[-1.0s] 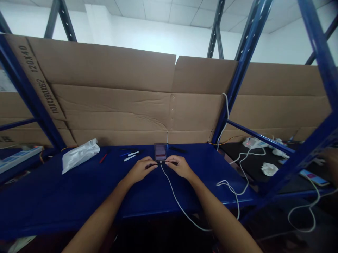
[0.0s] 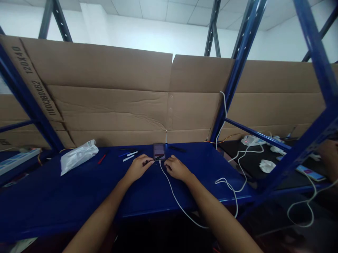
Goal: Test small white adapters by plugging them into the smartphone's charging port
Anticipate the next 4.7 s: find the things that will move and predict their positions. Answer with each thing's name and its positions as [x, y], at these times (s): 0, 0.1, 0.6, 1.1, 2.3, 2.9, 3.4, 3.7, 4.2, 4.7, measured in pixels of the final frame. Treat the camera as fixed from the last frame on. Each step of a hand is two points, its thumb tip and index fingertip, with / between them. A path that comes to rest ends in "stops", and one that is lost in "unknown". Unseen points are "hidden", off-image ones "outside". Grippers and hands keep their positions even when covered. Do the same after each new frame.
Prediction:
black pen: [154, 160] [155, 160] [153, 164] [152, 164] [145, 163] [152, 159] [154, 158] [159, 160] stops
right hand: [168, 166]/[164, 167] [169, 166]/[165, 166] [168, 156]/[169, 156] [168, 155]/[170, 155] [172, 153]/[171, 155] [170, 156]/[169, 158] [169, 156]/[168, 159] [165, 162]/[164, 160] [166, 159]/[167, 161] [167, 162]/[167, 161]

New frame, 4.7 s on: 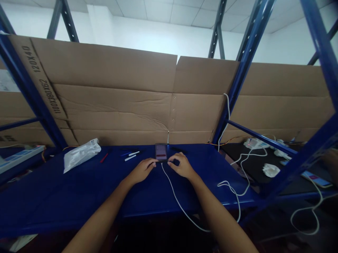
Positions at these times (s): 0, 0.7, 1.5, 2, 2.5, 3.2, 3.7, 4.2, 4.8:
black pen: [160, 162] [161, 161] [159, 165] [159, 164] [164, 162] [159, 161] [160, 160] [183, 153] [178, 152]
white pen: [130, 157] [130, 157] [130, 157] [130, 157] [130, 157] [130, 157] [130, 157] [132, 157] [153, 165]
left hand: [156, 163]/[160, 162] [155, 163]/[160, 162] [159, 166]/[163, 164] [159, 166]/[163, 164] [158, 166]/[162, 163] [153, 155]/[152, 147] [154, 156]/[154, 151] [135, 157]/[134, 156] [157, 163]/[158, 167]
right hand: [169, 163]/[169, 162] [170, 161]/[170, 159] [169, 158]/[172, 171] [169, 158]/[172, 169] [169, 158]/[174, 170] [166, 163]/[168, 174] [167, 160]/[168, 170] [187, 156]/[187, 153] [168, 162]/[168, 164]

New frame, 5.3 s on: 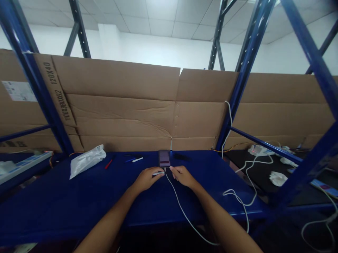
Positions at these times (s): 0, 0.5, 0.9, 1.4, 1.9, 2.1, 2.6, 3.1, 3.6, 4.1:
left hand: [163, 174]/[165, 173] [162, 171]/[162, 177] [162, 171]/[162, 178] [161, 170]/[160, 176] [155, 167]/[152, 175] [151, 166]/[147, 173] [155, 168]/[151, 176] [152, 168]/[154, 170] [151, 168]/[156, 167] [150, 167]/[155, 165]
right hand: [170, 166]/[174, 178] [168, 171]/[169, 172] [168, 171]/[169, 173] [169, 169]/[168, 169] [171, 167]/[170, 169] [172, 166]/[172, 168] [167, 172]/[167, 174] [174, 173]/[172, 172] [177, 174]/[171, 169] [176, 171]/[171, 171]

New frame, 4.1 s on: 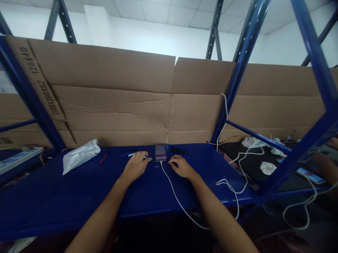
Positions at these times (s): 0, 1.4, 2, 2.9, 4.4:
left hand: [146, 161]/[151, 159] [156, 163]/[160, 160] [155, 161]/[156, 161] [147, 155]/[140, 165] [153, 160]/[153, 158]
right hand: [172, 164]/[168, 164] [164, 165]/[162, 160] [168, 159]/[167, 162] [166, 162]/[165, 161] [170, 159]/[168, 159]

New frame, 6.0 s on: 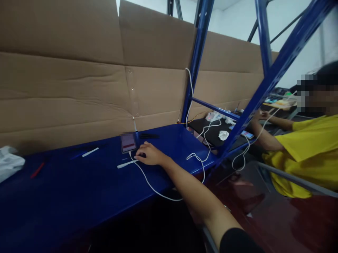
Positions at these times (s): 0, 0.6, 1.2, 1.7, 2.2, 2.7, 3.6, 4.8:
right hand: [137, 159]/[140, 159] [142, 150]/[145, 153] [148, 154]/[148, 152] [144, 155]/[144, 154] [145, 149]/[143, 151] [141, 149]/[140, 152] [139, 151]/[138, 152] [147, 149]/[145, 151]

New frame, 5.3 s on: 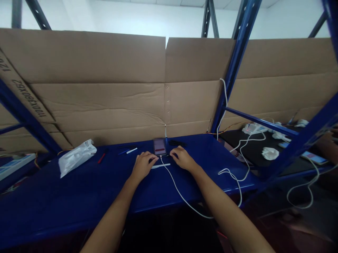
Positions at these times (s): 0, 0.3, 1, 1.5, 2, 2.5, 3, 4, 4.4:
white pen: [161, 166] [161, 166] [161, 165] [158, 162] [156, 158] [156, 158] [155, 156] [154, 155] [144, 156]
left hand: [157, 158]/[158, 159] [160, 160]/[160, 161] [159, 167]/[159, 164] [157, 162]/[157, 162] [154, 158]/[154, 158] [154, 158]/[154, 158] [153, 157]/[152, 157] [153, 156]/[156, 154] [149, 158]/[147, 156]
right hand: [172, 154]/[170, 156] [168, 158]/[165, 159] [174, 154]/[170, 151] [170, 156]/[169, 154] [170, 157]/[167, 154] [169, 156]/[168, 154] [169, 153]/[167, 152] [166, 153]/[164, 150] [175, 147]/[173, 147]

